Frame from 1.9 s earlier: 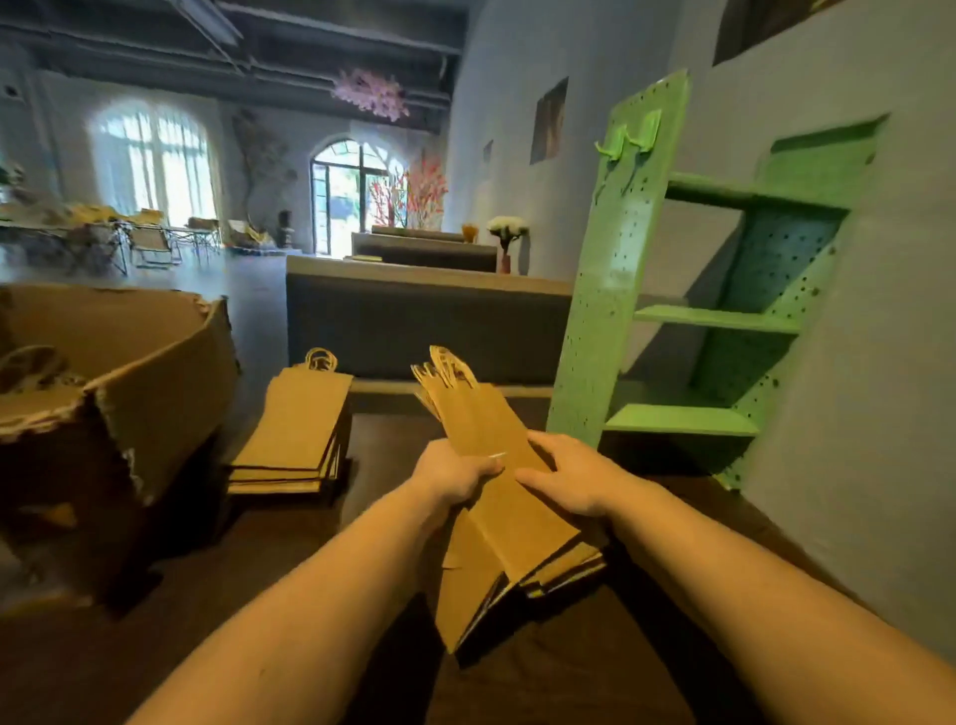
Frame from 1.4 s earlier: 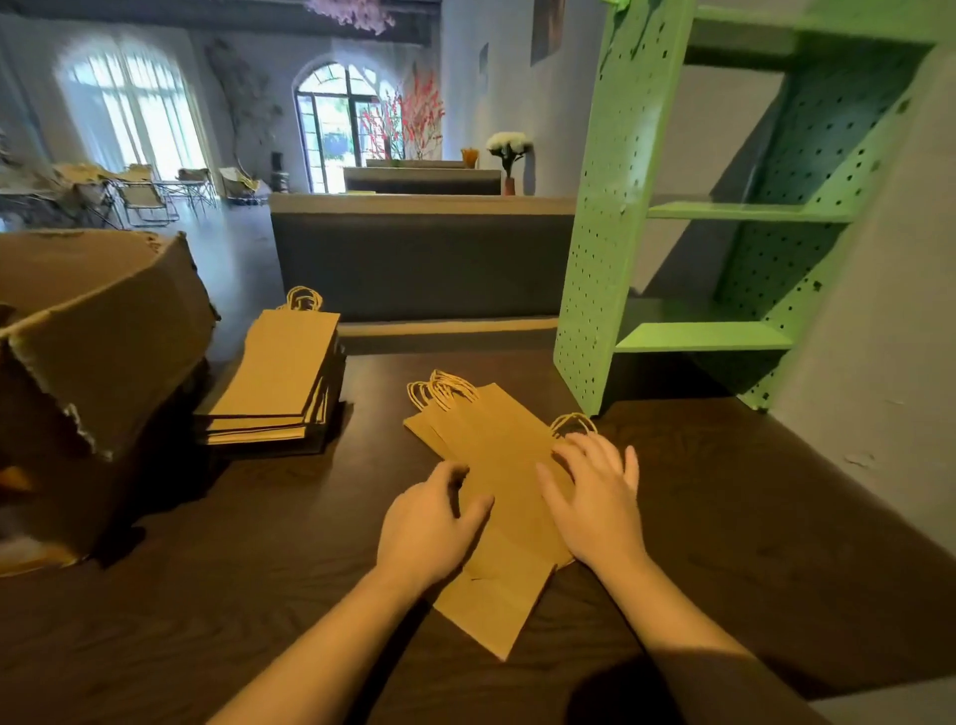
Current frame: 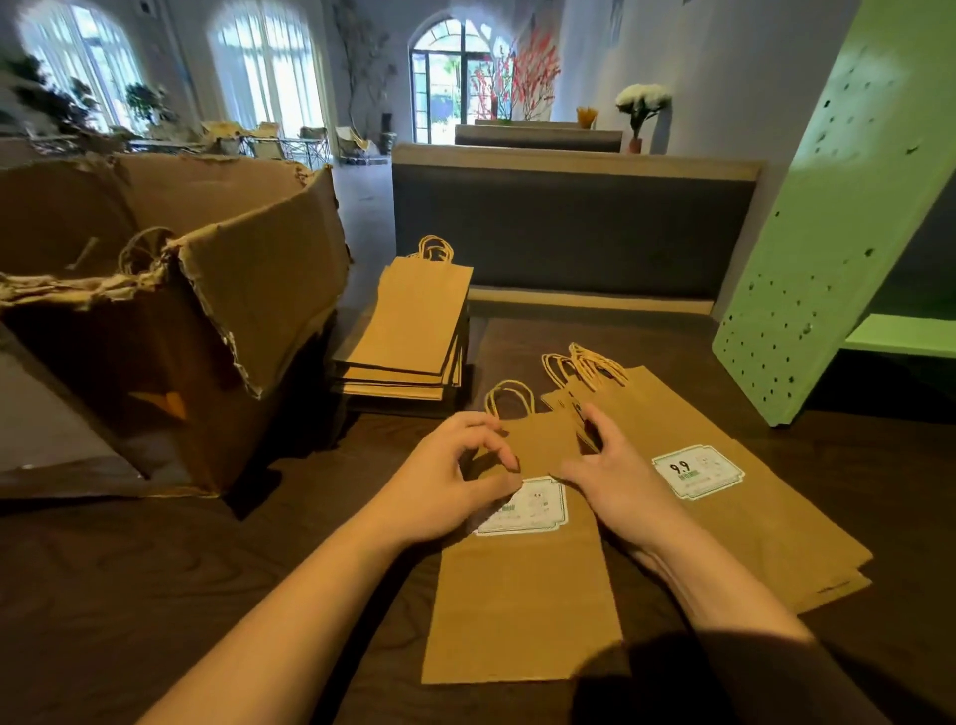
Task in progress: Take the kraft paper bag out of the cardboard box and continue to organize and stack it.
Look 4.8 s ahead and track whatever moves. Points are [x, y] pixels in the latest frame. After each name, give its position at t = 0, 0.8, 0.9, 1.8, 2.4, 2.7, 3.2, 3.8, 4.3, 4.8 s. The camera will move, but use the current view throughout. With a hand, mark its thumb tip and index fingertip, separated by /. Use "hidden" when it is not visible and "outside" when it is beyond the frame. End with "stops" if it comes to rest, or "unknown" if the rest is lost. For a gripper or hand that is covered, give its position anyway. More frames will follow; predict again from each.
kraft paper bag: [523, 546] [507, 589] [506, 603] [506, 586] [506, 586] [506, 586] [506, 586] hidden hidden hidden
kraft paper bag: [714, 481] [714, 481] [714, 481] [732, 472] [704, 447] [717, 358] [580, 473] [508, 582] [503, 585] [506, 565]
kraft paper bag: hidden hidden hidden hidden hidden hidden [727, 491] [727, 491] [727, 491] [718, 467]
left hand: [519, 480]/[516, 468] [541, 521]/[536, 473] [543, 528]/[538, 486] [544, 480]/[526, 487] [543, 480]/[527, 486] [542, 477]/[528, 483] [496, 379]/[533, 396] [489, 449]/[483, 415] [487, 456]/[498, 426] [534, 476]/[549, 484]
right hand: [542, 470]/[558, 413] [545, 493]/[555, 474] [545, 487]/[555, 484] [618, 462]/[644, 441] [652, 453]/[657, 417] [746, 355]/[718, 395] [602, 413]/[586, 408] [563, 478]/[569, 408] [559, 481]/[544, 446] [622, 451]/[622, 457]

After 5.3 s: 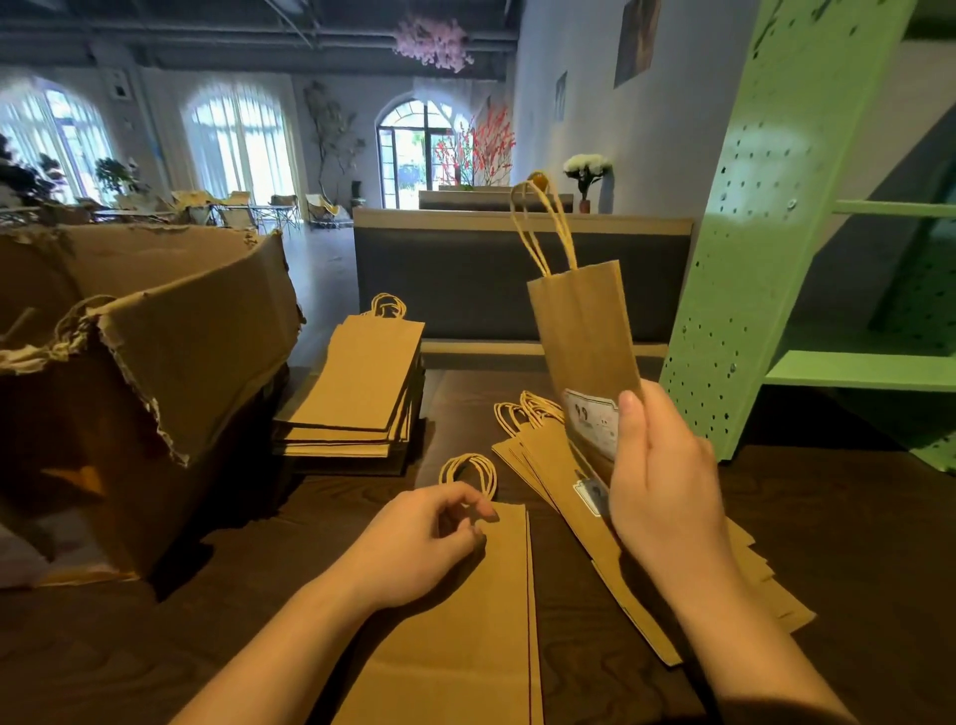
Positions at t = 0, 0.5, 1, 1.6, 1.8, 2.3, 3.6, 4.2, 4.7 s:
kraft paper bag: [597, 396] [510, 534] [462, 621] [442, 649] [442, 652] [442, 652] [442, 652] hidden hidden
kraft paper bag: hidden hidden [633, 514] [633, 514] [633, 514] [635, 511] [457, 603] [422, 658] [420, 678]
left hand: [480, 522]/[499, 514] [423, 427]/[444, 420] [431, 477]/[422, 441] [444, 500]/[449, 477] [470, 515]/[482, 517] [480, 526]/[494, 531] [424, 465]/[425, 431] [433, 492]/[419, 449] [458, 500]/[468, 492]
right hand: [625, 396]/[606, 425] [550, 452]/[530, 446] [499, 514]/[518, 450] [492, 544]/[501, 459] [541, 493]/[573, 425] [560, 525]/[572, 480] [514, 480]/[532, 420] [513, 517]/[511, 473] [548, 518]/[573, 472]

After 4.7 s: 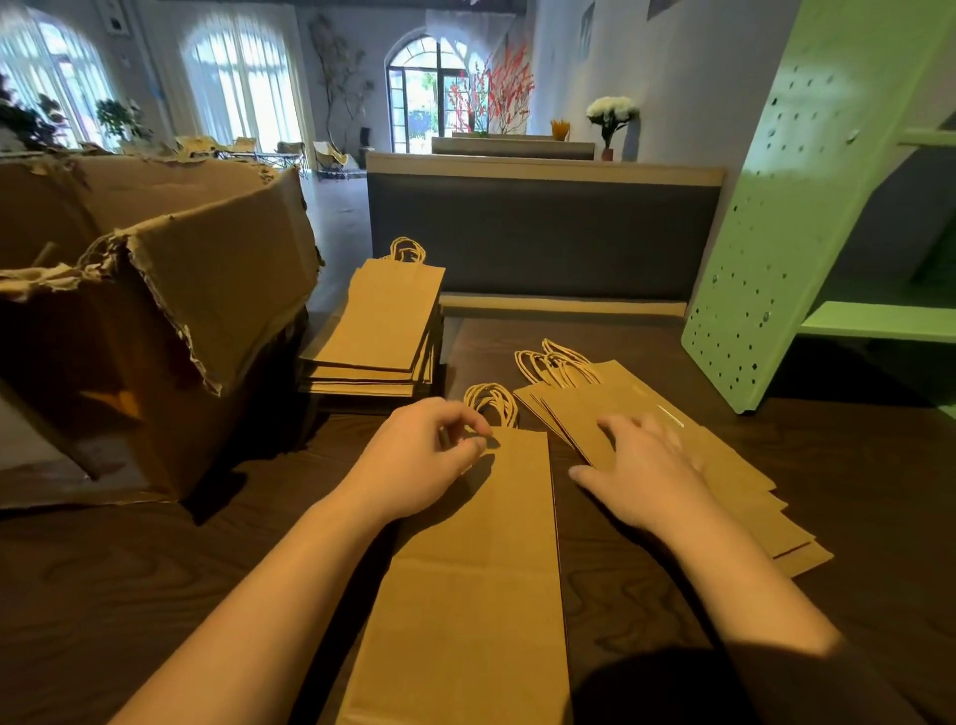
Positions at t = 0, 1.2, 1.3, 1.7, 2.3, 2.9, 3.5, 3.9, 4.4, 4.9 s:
kraft paper bag: [660, 448] [582, 417] [546, 454] [488, 539] [478, 562] stops
kraft paper bag: hidden hidden hidden [682, 447] [682, 447] [664, 418] [656, 387] [535, 455] [545, 461] [514, 503]
left hand: [484, 438]/[494, 430] [478, 405]/[507, 420] [452, 369]/[491, 388] [455, 412]/[456, 386] [452, 436]/[454, 408] [492, 436]/[502, 435] [532, 424]/[537, 397] [477, 401]/[497, 388] [458, 389]/[455, 369] [478, 481]/[483, 407]
right hand: [570, 459]/[596, 416] [618, 376]/[600, 371] [580, 402]/[576, 388] [538, 438]/[552, 383] [546, 443]/[550, 407] [641, 412]/[633, 439] [664, 331]/[648, 333] [528, 429]/[508, 410] [577, 403]/[582, 352] [563, 466]/[543, 382]

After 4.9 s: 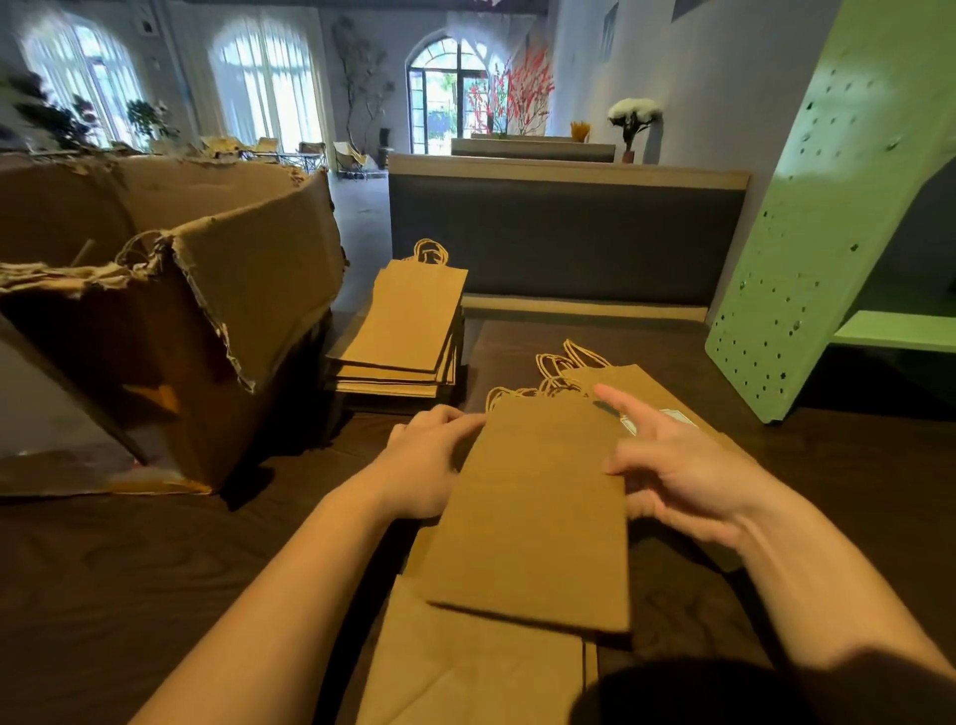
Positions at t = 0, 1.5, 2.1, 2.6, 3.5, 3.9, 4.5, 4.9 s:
kraft paper bag: [541, 508] [502, 566] [505, 566] [505, 566] [505, 566] hidden hidden hidden
kraft paper bag: [657, 416] [657, 416] [690, 445] [581, 393] [543, 544] [506, 575] stops
kraft paper bag: hidden hidden hidden [681, 454] [681, 454] [681, 454] [664, 454] [644, 414]
left hand: [501, 484]/[505, 410] [511, 443]/[519, 416] [555, 486]/[574, 489] [554, 398]/[579, 384] [482, 408]/[477, 376] [480, 423]/[484, 403] [514, 444]/[532, 439] [523, 457]/[541, 457]
right hand: [589, 473]/[569, 387] [531, 468]/[539, 400] [620, 459]/[624, 414] [546, 433]/[537, 388] [555, 447]/[578, 381] [536, 498]/[564, 399] [586, 470]/[617, 436] [663, 411]/[646, 415]

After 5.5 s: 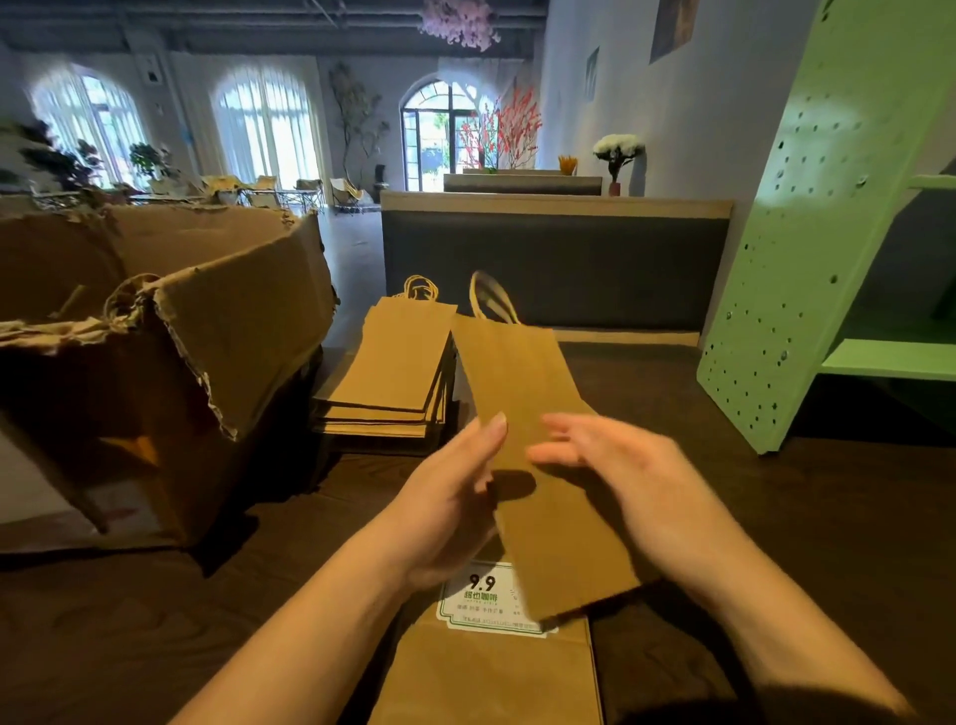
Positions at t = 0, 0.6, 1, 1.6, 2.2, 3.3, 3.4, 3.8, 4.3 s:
kraft paper bag: [545, 463] [533, 572] [499, 607] [499, 624] [499, 624] [499, 624] [499, 624] hidden hidden
kraft paper bag: [608, 491] [608, 491] [608, 491] [608, 491] [665, 509] [500, 507] [515, 543] [504, 586] [500, 595]
left hand: [523, 418]/[544, 406] [469, 431]/[485, 412] [470, 457]/[463, 436] [514, 483]/[527, 485] [520, 496]/[532, 500] [446, 417]/[437, 387] [467, 436]/[458, 396] [463, 450]/[458, 432] [453, 458]/[457, 441]
right hand: [563, 426]/[525, 422] [572, 485]/[555, 423] [556, 543]/[563, 434] [575, 517]/[587, 466] [635, 554]/[599, 474] [573, 452]/[545, 447] [556, 454]/[557, 409] [542, 507]/[533, 438] [532, 490]/[548, 435]

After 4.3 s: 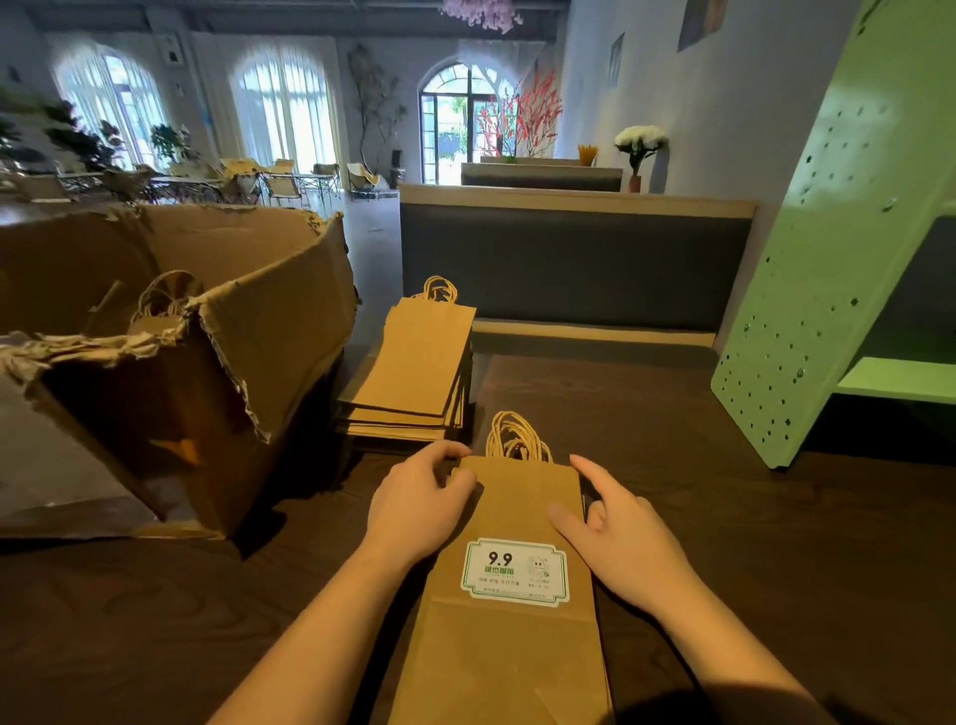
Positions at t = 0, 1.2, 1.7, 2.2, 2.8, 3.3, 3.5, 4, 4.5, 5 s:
kraft paper bag: [511, 595] [514, 504] stops
bundle of kraft paper bags: hidden [154, 337] [154, 337] [146, 343] [155, 328] [187, 342] [175, 328] [163, 291] [122, 149] outside
left hand: [470, 464]/[474, 448] [153, 293]/[149, 298] [146, 353]/[114, 347] [153, 357]/[100, 370] [177, 319]/[157, 332] [193, 320]/[183, 327] [203, 318]/[194, 327] [175, 285]/[163, 286] [99, 114]/[94, 95] outside
right hand: [545, 499]/[562, 445] [161, 264]/[180, 267] [233, 299]/[290, 290] [185, 335]/[243, 331] [176, 334]/[237, 338] [201, 328]/[258, 326] [221, 322]/[267, 329] [194, 242]/[228, 281] [194, 126]/[252, 153] outside

